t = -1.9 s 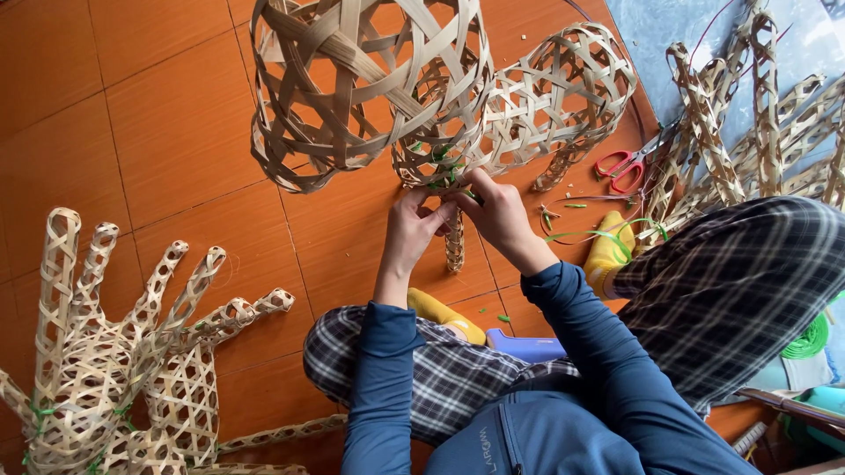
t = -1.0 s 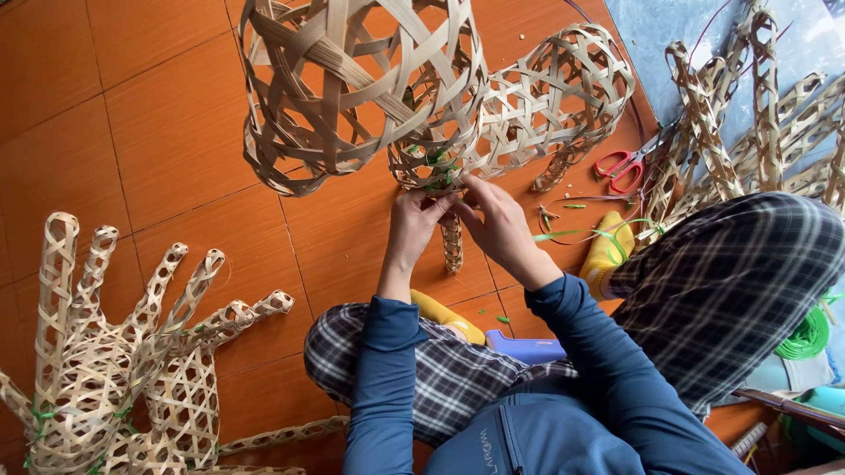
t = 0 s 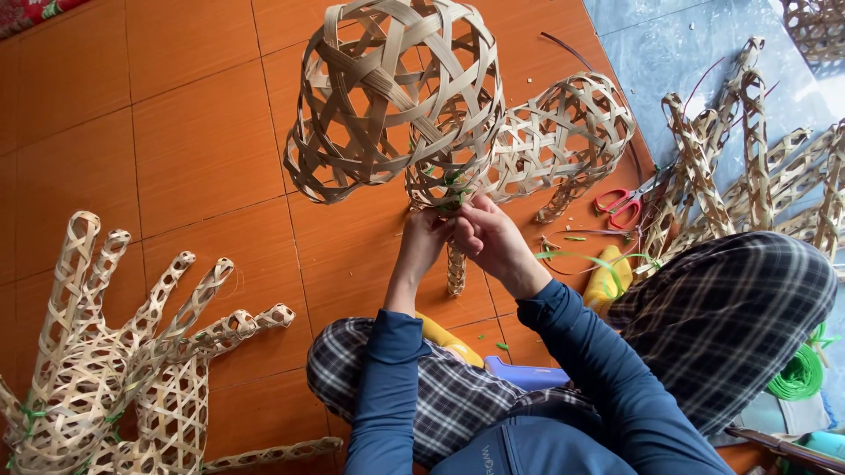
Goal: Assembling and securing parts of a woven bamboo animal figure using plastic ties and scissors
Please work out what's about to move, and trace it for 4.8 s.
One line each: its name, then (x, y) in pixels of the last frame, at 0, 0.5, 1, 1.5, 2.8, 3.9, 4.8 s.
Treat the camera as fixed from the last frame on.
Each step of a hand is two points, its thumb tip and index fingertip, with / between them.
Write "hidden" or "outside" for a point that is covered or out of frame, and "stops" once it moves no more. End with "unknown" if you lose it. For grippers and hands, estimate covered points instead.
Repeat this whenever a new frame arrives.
woven bamboo horse figure: (459, 139) (463, 141) (467, 141) (465, 145) (458, 147) (451, 146) (432, 153)
green plastic tie strip: (544, 256) (533, 265) (542, 256) (554, 272) (529, 272) (557, 269) (486, 269)
left hand: (458, 221)/(455, 217) (470, 220)/(471, 213) (467, 222)/(466, 216) (464, 226)/(463, 222) (443, 215)/(449, 219) (440, 226)/(440, 223) (430, 226)/(432, 223)
right hand: (466, 204)/(481, 212) (477, 207)/(479, 199) (484, 205)/(477, 186) (493, 196)/(473, 233) (459, 241)/(461, 251) (467, 235)/(472, 198) (449, 219)/(437, 220)

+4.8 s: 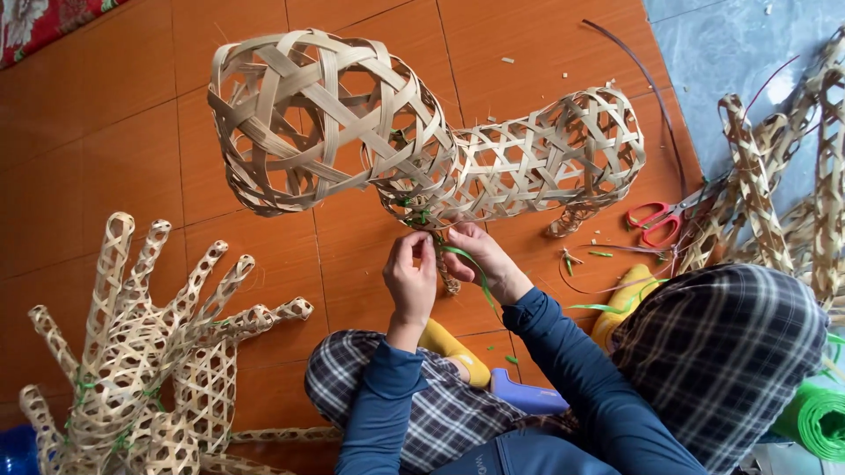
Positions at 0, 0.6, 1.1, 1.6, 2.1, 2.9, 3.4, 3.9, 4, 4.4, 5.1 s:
woven bamboo horse figure: (436, 165) (433, 171) (443, 163) (447, 155) (441, 155) (449, 164) (457, 173) (455, 168) (451, 167) (452, 164) (434, 170)
green plastic tie strip: (483, 284) (478, 281) (471, 301) (467, 277) (469, 273) (457, 265) (469, 271) (475, 263) (475, 260) (479, 261) (468, 283)
left hand: (427, 237)/(428, 235) (462, 233)/(451, 227) (460, 235)/(454, 239) (441, 238)/(433, 242) (440, 229)/(451, 225) (460, 238)/(462, 237) (457, 207)/(466, 206) (453, 217)/(460, 199) (449, 210)/(455, 206) (463, 215)/(466, 219) (443, 255)/(441, 262)
right hand: (452, 230)/(441, 230) (449, 237)/(444, 240) (455, 237)/(451, 225) (460, 225)/(458, 227) (454, 235)/(454, 232) (467, 224)/(460, 224) (473, 218)/(466, 214) (467, 217)/(460, 218) (470, 221)/(466, 223) (466, 223)/(463, 225) (480, 204)/(491, 207)

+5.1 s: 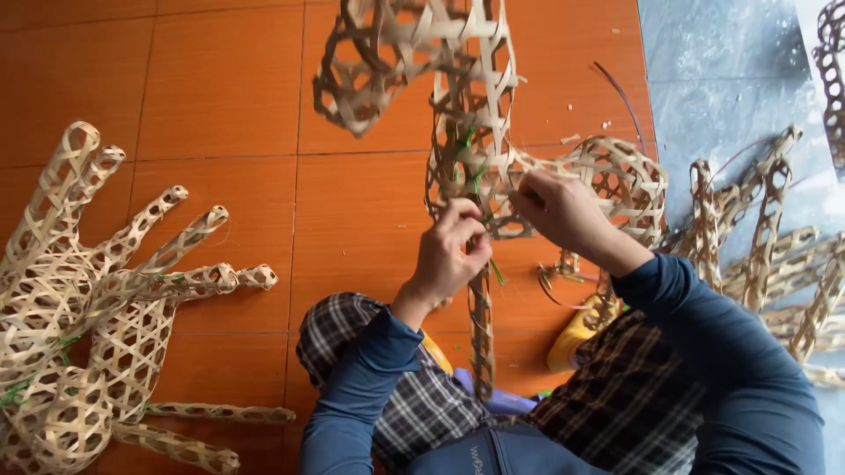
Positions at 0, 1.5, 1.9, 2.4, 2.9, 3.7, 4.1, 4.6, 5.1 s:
woven bamboo horse figure: (488, 152) (488, 176) (489, 158) (477, 159) (487, 152) (488, 155) (494, 160) (507, 145) (471, 120)
green plastic tie strip: (496, 270) (505, 285) (502, 266) (528, 252) (514, 249) (540, 260) (538, 274) (538, 241) (530, 231)
left hand: (483, 236)/(481, 242) (503, 250)/(499, 255) (494, 233)/(490, 239) (499, 221)/(496, 221) (483, 228)/(483, 228) (483, 217)/(491, 218) (496, 232)/(489, 240) (517, 288)/(498, 260) (471, 236)/(463, 216)
right hand: (518, 198)/(529, 202) (517, 224)/(516, 239) (525, 229)/(537, 237) (507, 221)/(496, 216) (500, 220)/(500, 222) (499, 219)/(494, 217) (515, 218)/(517, 217) (529, 204)/(534, 201) (504, 287)/(504, 268)

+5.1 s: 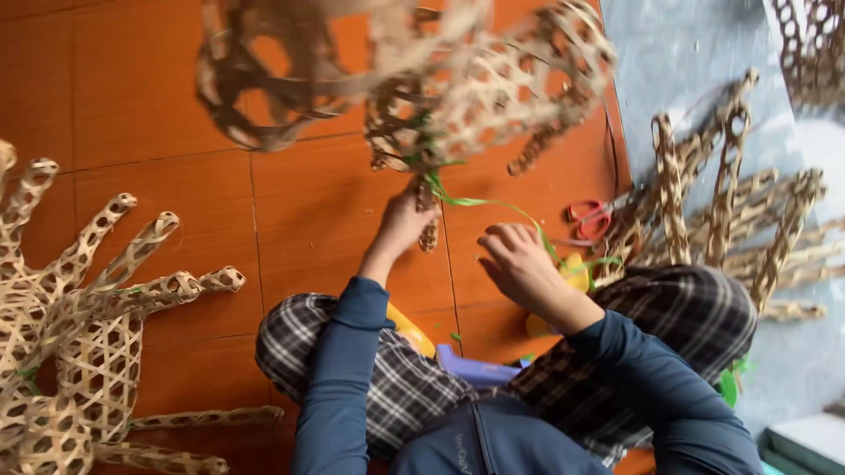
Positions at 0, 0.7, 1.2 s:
woven bamboo horse figure: (429, 86) (405, 86) (405, 86)
green plastic tie strip: (508, 207) (508, 207) (482, 214)
left hand: (443, 212)/(433, 192) (413, 202)/(411, 201) (416, 192)/(414, 215)
right hand: (482, 263)/(480, 245) (603, 176)/(603, 178) (574, 213)/(609, 202)

